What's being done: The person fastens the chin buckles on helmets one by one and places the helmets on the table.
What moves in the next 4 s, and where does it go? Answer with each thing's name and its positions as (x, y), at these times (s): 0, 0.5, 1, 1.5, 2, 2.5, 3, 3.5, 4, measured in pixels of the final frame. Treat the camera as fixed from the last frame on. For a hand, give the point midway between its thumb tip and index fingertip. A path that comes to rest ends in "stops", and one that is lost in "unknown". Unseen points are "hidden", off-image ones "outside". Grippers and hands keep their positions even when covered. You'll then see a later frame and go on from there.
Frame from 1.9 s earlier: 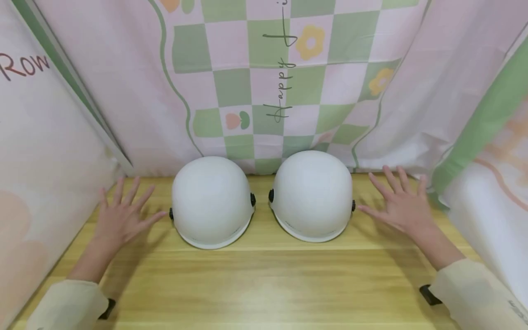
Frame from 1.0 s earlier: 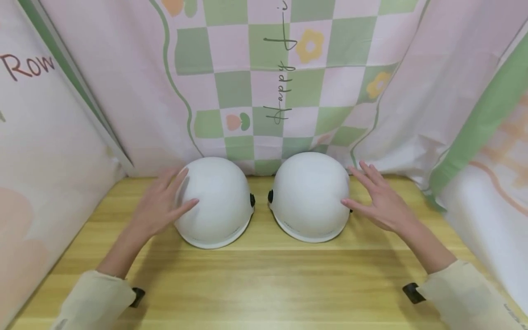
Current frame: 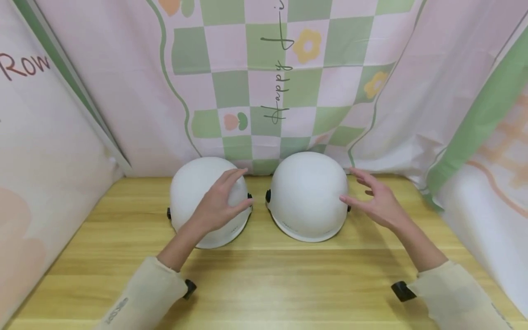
left hand: (262, 185) (283, 191) (290, 186) (293, 187) (293, 187) (294, 185) stops

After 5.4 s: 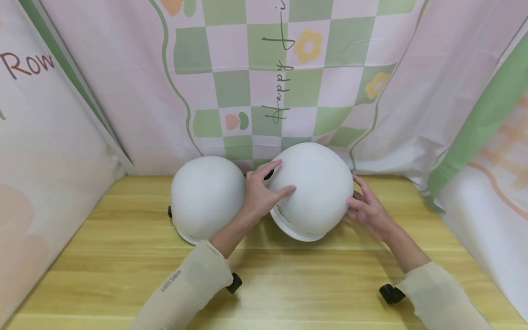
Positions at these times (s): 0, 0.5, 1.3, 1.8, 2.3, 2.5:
white helmet with black chin strap: (311, 191) (314, 190) (321, 190) (323, 189) (328, 190) (330, 191)
left hand: (299, 173) (303, 176) (296, 166) (298, 165) (305, 164) (313, 169)
right hand: (359, 186) (359, 182) (369, 183) (371, 183) (370, 181) (372, 178)

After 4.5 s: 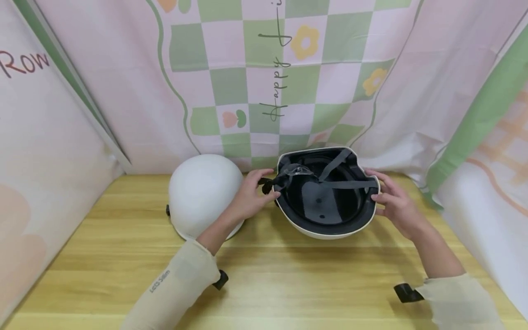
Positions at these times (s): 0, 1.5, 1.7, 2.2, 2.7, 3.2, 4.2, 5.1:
left hand: (287, 181) (289, 180) (288, 180) (290, 181) (288, 182) (290, 182) (294, 180) (314, 174)
right hand: (379, 183) (310, 176) (305, 177) (302, 186) (302, 184) (315, 168) (340, 180) (340, 182)

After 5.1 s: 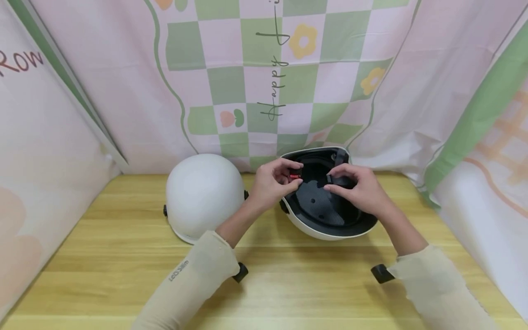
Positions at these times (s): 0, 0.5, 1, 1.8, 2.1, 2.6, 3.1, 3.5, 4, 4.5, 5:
left hand: (312, 174) (311, 169) (313, 173) (313, 181) (315, 182) stops
right hand: (338, 182) (326, 187) (325, 179) (331, 181) stops

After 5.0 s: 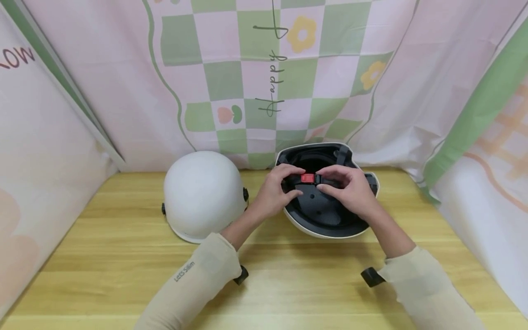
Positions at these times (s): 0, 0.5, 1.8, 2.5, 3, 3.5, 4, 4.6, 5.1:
left hand: (315, 181) (307, 179) (300, 181) (297, 178) (295, 177) (289, 174) (288, 176) (295, 188) (294, 193)
right hand: (328, 180) (338, 183) (357, 174) (383, 171) (385, 178) unknown

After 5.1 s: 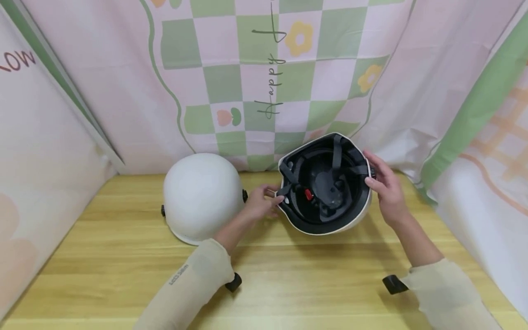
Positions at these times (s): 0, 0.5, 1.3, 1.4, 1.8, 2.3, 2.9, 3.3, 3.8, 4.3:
left hand: (293, 194) (291, 196) (290, 197) (291, 198) (298, 206) (299, 205) (305, 187) (330, 162) (356, 155) (362, 157)
right hand: (374, 164) (369, 164) (363, 162) stops

